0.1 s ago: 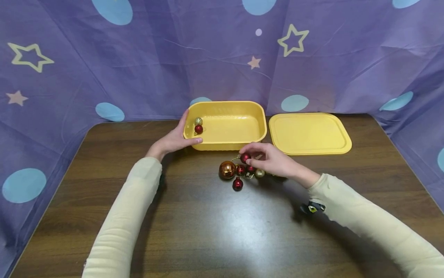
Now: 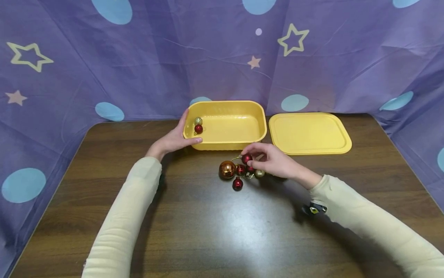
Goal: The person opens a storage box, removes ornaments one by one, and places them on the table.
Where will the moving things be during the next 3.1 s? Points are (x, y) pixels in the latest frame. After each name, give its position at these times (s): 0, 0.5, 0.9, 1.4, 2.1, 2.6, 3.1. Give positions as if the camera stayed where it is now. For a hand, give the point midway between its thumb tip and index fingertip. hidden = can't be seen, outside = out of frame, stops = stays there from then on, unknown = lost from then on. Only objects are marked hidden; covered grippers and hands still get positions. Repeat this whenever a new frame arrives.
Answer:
small red ball ornament: (247, 159) (249, 173) (249, 179) stops
right hand: (240, 160) (243, 174) (244, 180) (244, 182) (243, 180) (248, 160) (243, 143)

